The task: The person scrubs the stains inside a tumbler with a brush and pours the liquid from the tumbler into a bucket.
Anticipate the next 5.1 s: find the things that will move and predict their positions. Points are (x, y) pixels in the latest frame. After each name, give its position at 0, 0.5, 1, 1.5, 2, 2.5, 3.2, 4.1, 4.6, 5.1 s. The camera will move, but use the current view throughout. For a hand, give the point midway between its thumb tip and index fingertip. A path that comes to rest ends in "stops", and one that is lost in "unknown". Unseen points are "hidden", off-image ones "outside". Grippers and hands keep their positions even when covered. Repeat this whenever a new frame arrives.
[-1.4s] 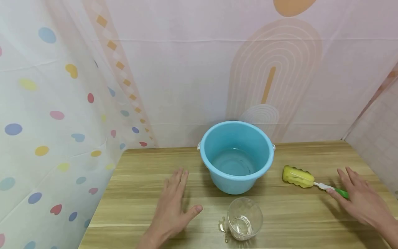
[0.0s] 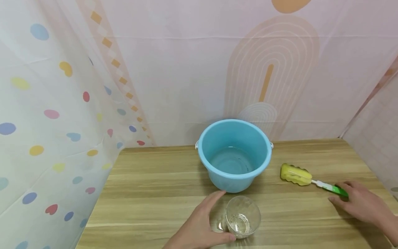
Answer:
yellow sponge brush with green and white handle: (317, 183) (317, 183) (317, 183) (318, 181) (318, 180) (321, 178) (328, 171) (331, 164) (327, 164) (318, 170)
left hand: (221, 210) (231, 214) (236, 216) stops
right hand: (320, 189) (322, 191) (324, 191) (328, 188) (330, 190) (335, 189) (342, 183) (343, 174) (339, 172) (331, 176)

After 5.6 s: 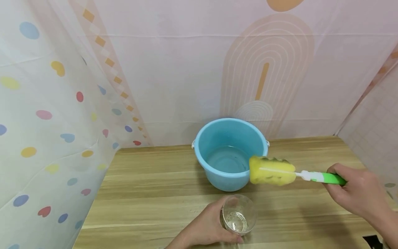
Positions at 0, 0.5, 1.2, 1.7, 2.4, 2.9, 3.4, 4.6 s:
yellow sponge brush with green and white handle: (305, 175) (295, 184) (283, 192) (275, 194) (266, 195) (255, 200) (251, 204) (244, 206)
right hand: (319, 179) (312, 182) (303, 185) (296, 180) (286, 175) (268, 177) (258, 180) (248, 183)

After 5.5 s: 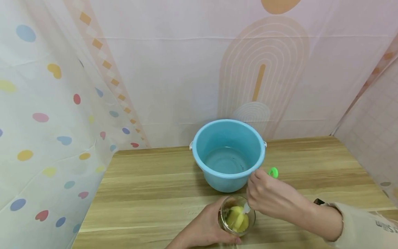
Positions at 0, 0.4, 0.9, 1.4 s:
right hand: (255, 182) (258, 188) (248, 187) (245, 183)

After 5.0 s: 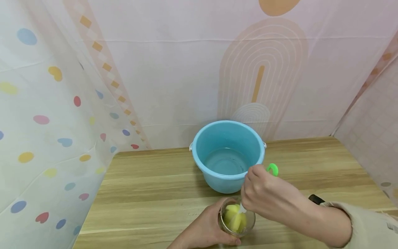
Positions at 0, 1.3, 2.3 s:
yellow sponge brush with green and white handle: (243, 208) (254, 203) (245, 202)
right hand: (258, 180) (270, 174) (261, 173)

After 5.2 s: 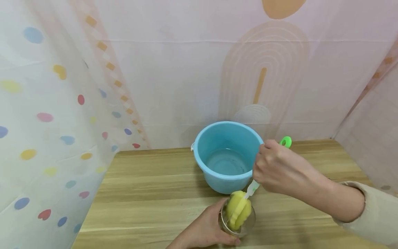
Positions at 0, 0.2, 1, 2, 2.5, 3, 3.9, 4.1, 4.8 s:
yellow sponge brush with green and white handle: (251, 190) (253, 188) (263, 198) (255, 189) (263, 187) (271, 191) (261, 196) (258, 194) (265, 182)
right hand: (264, 165) (269, 164) (289, 170) (276, 164) (284, 164) (294, 169) (284, 170) (281, 168) (287, 161)

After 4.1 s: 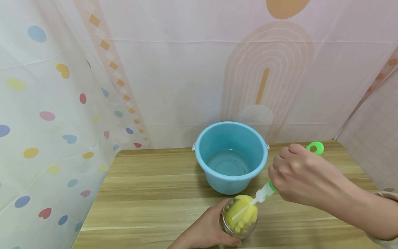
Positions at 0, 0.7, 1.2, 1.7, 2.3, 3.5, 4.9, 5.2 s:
yellow sponge brush with green and white handle: (261, 196) (268, 184) (281, 186) (288, 186) (292, 187) (301, 192) (320, 180) (318, 178)
right hand: (284, 170) (291, 163) (307, 168) (313, 171) (314, 173) (319, 188) (332, 191) (330, 192)

